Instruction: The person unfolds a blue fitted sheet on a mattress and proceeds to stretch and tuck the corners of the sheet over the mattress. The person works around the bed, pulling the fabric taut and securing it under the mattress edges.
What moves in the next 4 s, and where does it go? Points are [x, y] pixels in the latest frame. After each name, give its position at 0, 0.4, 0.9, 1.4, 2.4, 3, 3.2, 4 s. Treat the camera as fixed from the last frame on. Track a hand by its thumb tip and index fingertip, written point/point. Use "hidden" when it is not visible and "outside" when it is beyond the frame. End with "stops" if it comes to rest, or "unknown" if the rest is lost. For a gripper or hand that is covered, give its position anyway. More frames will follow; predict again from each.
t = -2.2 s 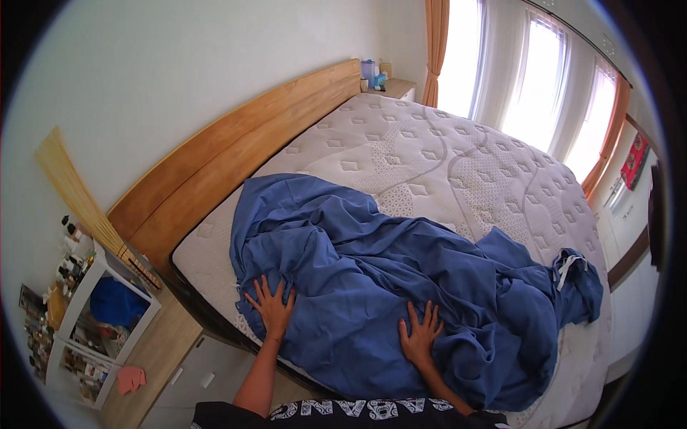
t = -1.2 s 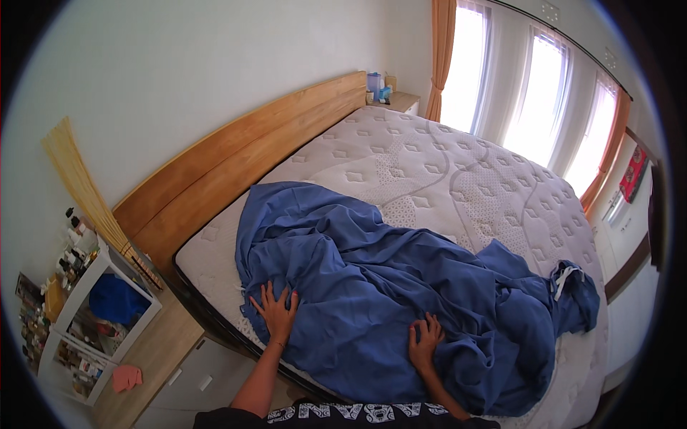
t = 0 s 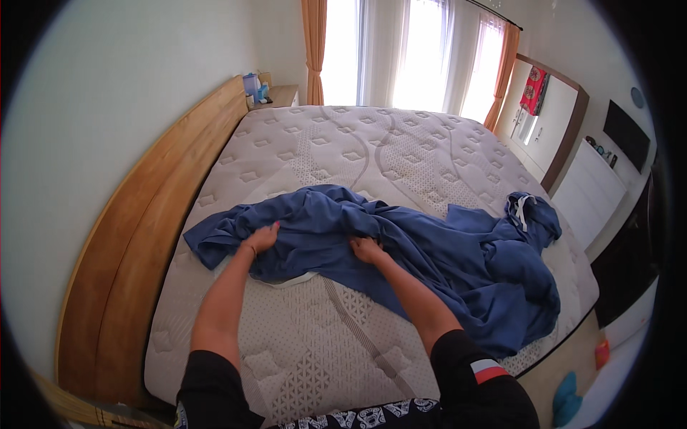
blue fitted sheet: [392, 247] [390, 248] [380, 271] [405, 277] [374, 309] [413, 244] [367, 124] [440, 227]
left hand: [279, 223]/[274, 227] [219, 160]/[221, 174] [212, 265]/[197, 245] [309, 292]/[297, 262] outside/[215, 423] [229, 206]/[239, 204] [104, 59]/[114, 47] [112, 224]/[132, 213]
right hand: [348, 240]/[350, 236] [388, 276]/[385, 261] [444, 297]/[444, 290] [536, 270]/[537, 256] [500, 353]/[505, 325] [491, 176]/[492, 168] [519, 44]/[517, 38] [565, 155]/[552, 183]

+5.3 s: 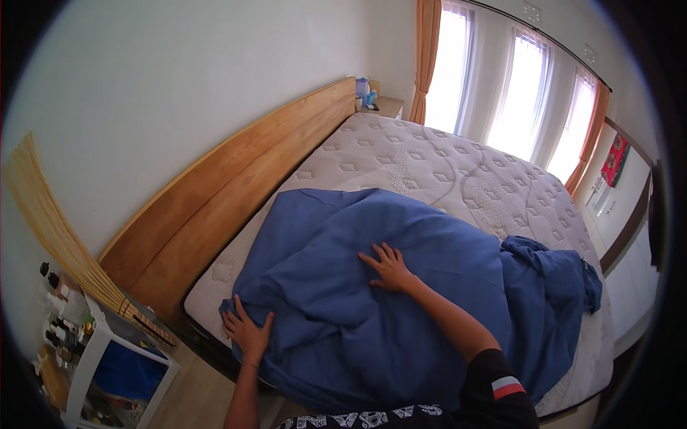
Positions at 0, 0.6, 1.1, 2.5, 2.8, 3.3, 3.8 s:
blue fitted sheet: [403, 300] [388, 295] [401, 302] [389, 267] [382, 280] [386, 294] [384, 287]
left hand: [270, 315]/[234, 299] [249, 317]/[243, 305] [238, 312]/[235, 302] [272, 321]/[256, 305] [261, 319]/[252, 304] [228, 377]/[218, 348] outside/[243, 425]
right hand: [373, 279]/[361, 255] [385, 250]/[385, 247] [327, 346]/[317, 339] [335, 318]/[316, 300] [368, 356]/[362, 329] [436, 297]/[431, 282] [286, 310]/[279, 289]

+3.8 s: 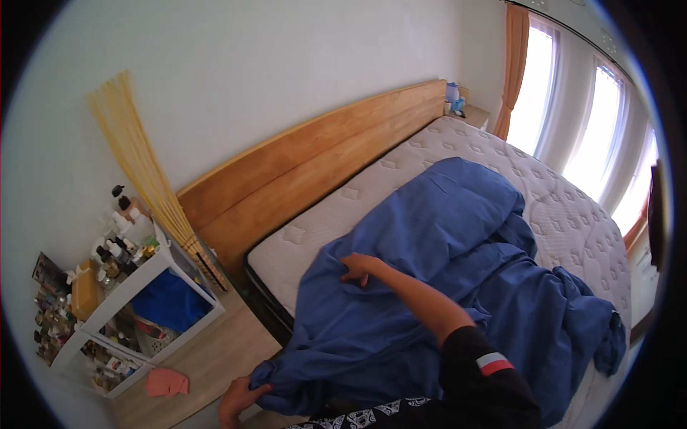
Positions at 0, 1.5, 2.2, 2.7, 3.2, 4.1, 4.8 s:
blue fitted sheet: [440, 284] [429, 251] [409, 268] [419, 283] [420, 284] [403, 281] [407, 289]
left hand: [268, 393]/[262, 382] [274, 112]/[290, 121] [237, 190]/[250, 191] [268, 266]/[262, 250] [291, 198]/[289, 200] [243, 272]/[237, 263] [262, 277]/[255, 271]
right hand: [344, 284]/[342, 263] [419, 297]/[425, 267] [340, 339]/[341, 310] [313, 369]/[312, 351] [366, 344]/[382, 322] [356, 392]/[364, 381] [349, 405]/[347, 395]

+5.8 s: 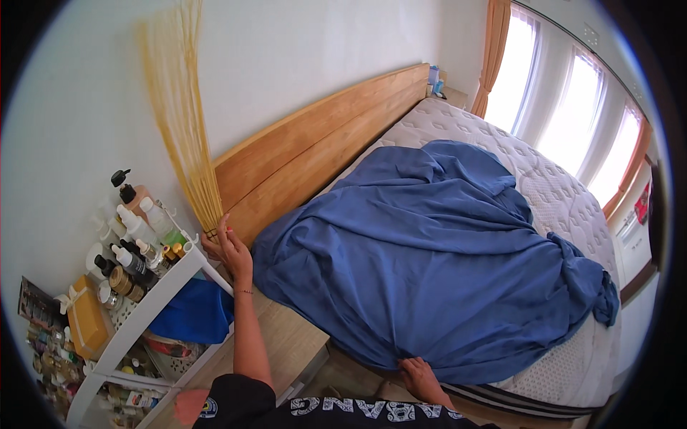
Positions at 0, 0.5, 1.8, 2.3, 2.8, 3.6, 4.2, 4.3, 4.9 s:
blue fitted sheet: [429, 255] [430, 256] [427, 259] [424, 245] [400, 243] [369, 244] [376, 241] stops
straw stick broom: [189, 156] [144, 152] [154, 152] stops
left hand: [228, 231]/[221, 218] [213, 228]/[206, 216] [274, 299]/[273, 291] [289, 292]/[271, 266] [276, 294]/[258, 267] [271, 285]/[254, 270] [273, 280]/[254, 261] [275, 280]/[257, 258] [252, 263]/[245, 256]
right hand: [402, 375]/[401, 366] [402, 375]/[399, 364] [389, 379]/[392, 370] [380, 297]/[375, 281] [357, 205]/[354, 194] [337, 178]/[341, 173] [344, 198]/[350, 187] [347, 188]/[349, 182] [325, 190]/[328, 184]

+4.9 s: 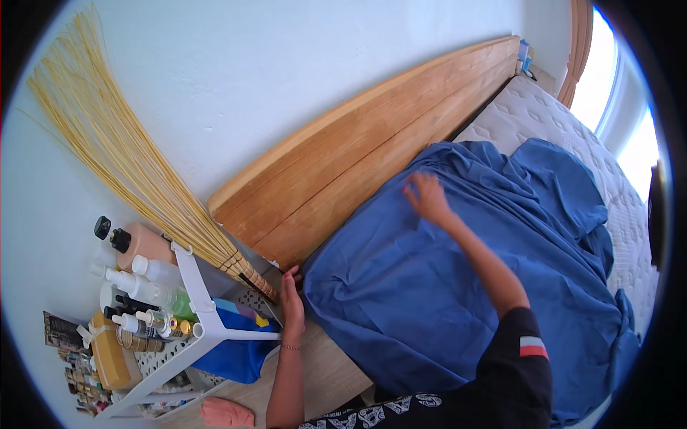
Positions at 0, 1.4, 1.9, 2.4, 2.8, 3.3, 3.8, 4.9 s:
blue fitted sheet: [456, 268] [484, 272] [460, 267] [464, 262] [455, 259] [457, 272] [478, 275] [487, 303]
left hand: [304, 277]/[297, 265] [325, 282]/[319, 268] [323, 254]/[329, 254] [316, 276]/[319, 259] [321, 288]/[316, 266] [318, 294]/[313, 277] [342, 279]/[317, 265] [334, 293]/[346, 294]
right hand: [406, 192]/[411, 182] [403, 222]/[407, 202] [412, 187]/[412, 176] [432, 166]/[434, 159] [419, 180]/[423, 166] [400, 189]/[413, 169] [447, 199]/[453, 183] [411, 401]/[414, 380]

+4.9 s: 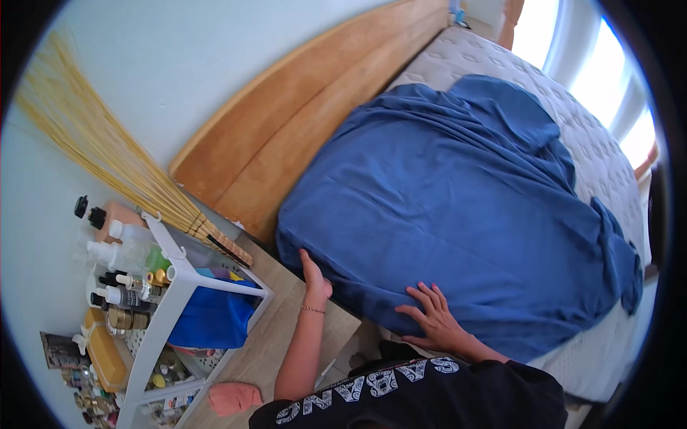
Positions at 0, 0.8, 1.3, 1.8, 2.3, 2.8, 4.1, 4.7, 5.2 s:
blue fitted sheet: [451, 220] [510, 245] [549, 242] [571, 260] [567, 261] [585, 268] [609, 301] [610, 302] hidden
left hand: [302, 247]/[316, 248] [436, 282]/[431, 256] [485, 269]/[474, 243] [521, 290]/[505, 257] [533, 290]/[522, 262] [560, 297]/[563, 278] [552, 279]/[554, 260] [560, 278]/[561, 258] unknown
right hand: [407, 333]/[401, 308] [470, 355]/[476, 354] [569, 320]/[568, 312] [584, 344]/[579, 332] [602, 344]/[603, 341] [620, 284]/[620, 285] unknown

